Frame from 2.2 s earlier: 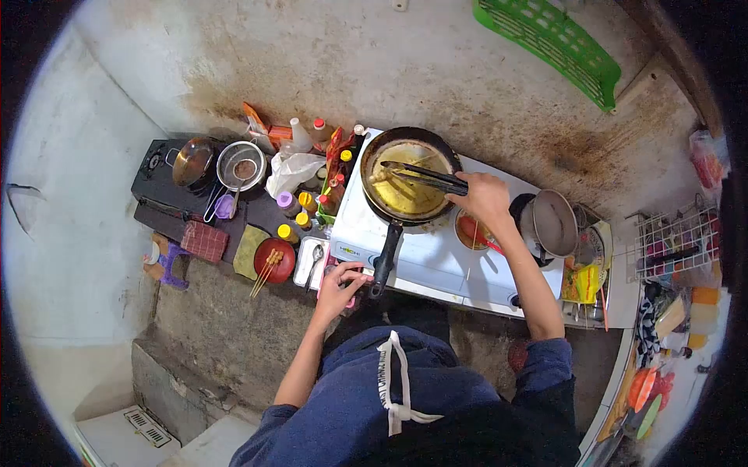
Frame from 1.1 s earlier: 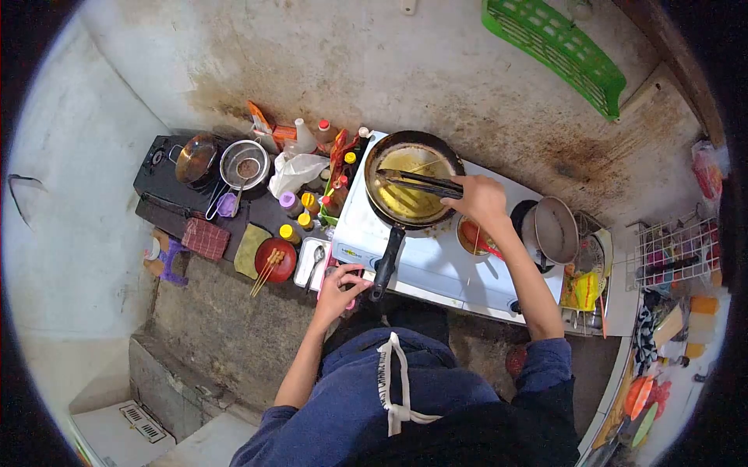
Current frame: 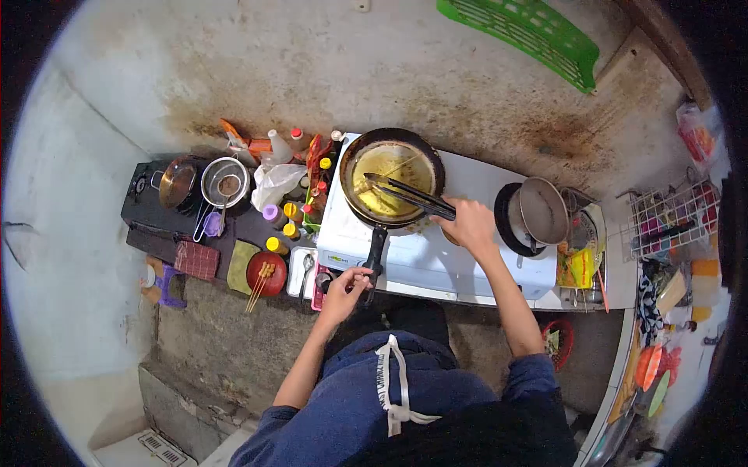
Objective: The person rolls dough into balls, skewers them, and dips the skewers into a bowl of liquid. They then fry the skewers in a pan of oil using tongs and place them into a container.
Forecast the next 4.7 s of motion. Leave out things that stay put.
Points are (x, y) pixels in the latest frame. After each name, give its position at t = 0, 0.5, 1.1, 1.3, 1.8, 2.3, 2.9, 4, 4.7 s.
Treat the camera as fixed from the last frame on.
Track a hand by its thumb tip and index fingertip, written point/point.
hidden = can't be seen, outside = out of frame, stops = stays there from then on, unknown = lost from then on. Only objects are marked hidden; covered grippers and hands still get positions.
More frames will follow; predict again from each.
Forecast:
black and metal tongs: (413, 196) (405, 182) (404, 186) (409, 182) (415, 194) (429, 189) (554, 248) (600, 301) (591, 293)
left hand: (366, 278)/(369, 273) (361, 278)/(364, 271) (360, 280)/(363, 271) (358, 279)/(362, 271) (357, 277)/(363, 271) (358, 269)/(366, 268) (462, 317)/(465, 309) (513, 298)/(502, 301) (518, 292)/(511, 304)
right hand: (436, 221)/(447, 201) (430, 202)/(438, 180) (432, 200)/(440, 181) (437, 200)/(446, 181) (444, 212)/(449, 191) (458, 220)/(469, 200) (543, 302)/(543, 289) (589, 325)/(596, 323) (583, 318)/(595, 313)

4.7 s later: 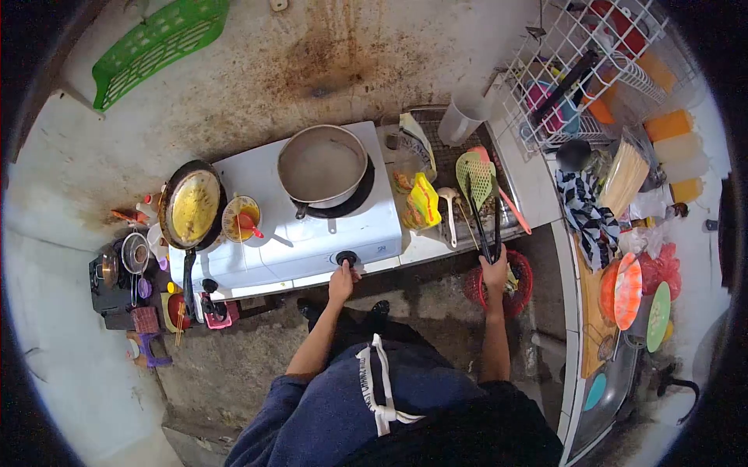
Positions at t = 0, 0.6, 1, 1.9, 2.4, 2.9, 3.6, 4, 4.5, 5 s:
bamboo skewer with dough balls: (466, 217) (466, 217) (466, 217) (467, 224) (476, 231) (416, 248) (146, 371) (154, 361) (169, 326) (172, 324)
left hand: (345, 259)/(355, 272) (354, 297)/(356, 291) (353, 308)/(350, 296) (364, 314)/(361, 298) (369, 320)/(370, 302) (362, 325)/(371, 319) (171, 412)/(171, 401) (177, 397)/(180, 397) (162, 371)/(166, 372) (148, 348)/(154, 356)
right hand: (481, 257)/(503, 243) (478, 252)/(500, 235) (491, 252)/(495, 251) (476, 250)/(469, 249) (481, 262)/(472, 262) (399, 313)/(389, 315) (175, 400)/(176, 402) (173, 375)/(175, 378) (182, 343)/(182, 344) (181, 345)/(185, 345)

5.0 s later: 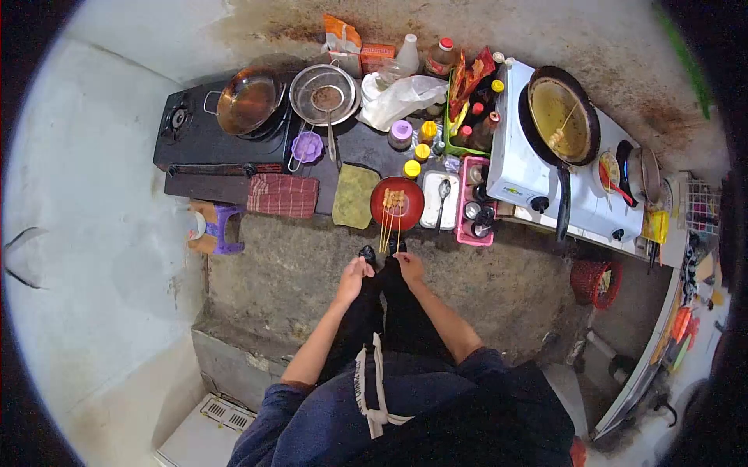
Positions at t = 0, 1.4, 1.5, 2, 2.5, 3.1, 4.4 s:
left hand: (362, 257)/(368, 271) (520, 355)/(517, 352) (538, 369)/(536, 365) (605, 377)/(600, 374) (661, 364)/(661, 361) (676, 354)/(673, 353) (683, 326)/(686, 324)
right hand: (396, 253)/(397, 253) (536, 371)/(532, 366) (552, 380)/(550, 374) (607, 388)/(608, 378) (666, 365)/(667, 361) (684, 357)/(686, 353) (680, 324)/(680, 322)

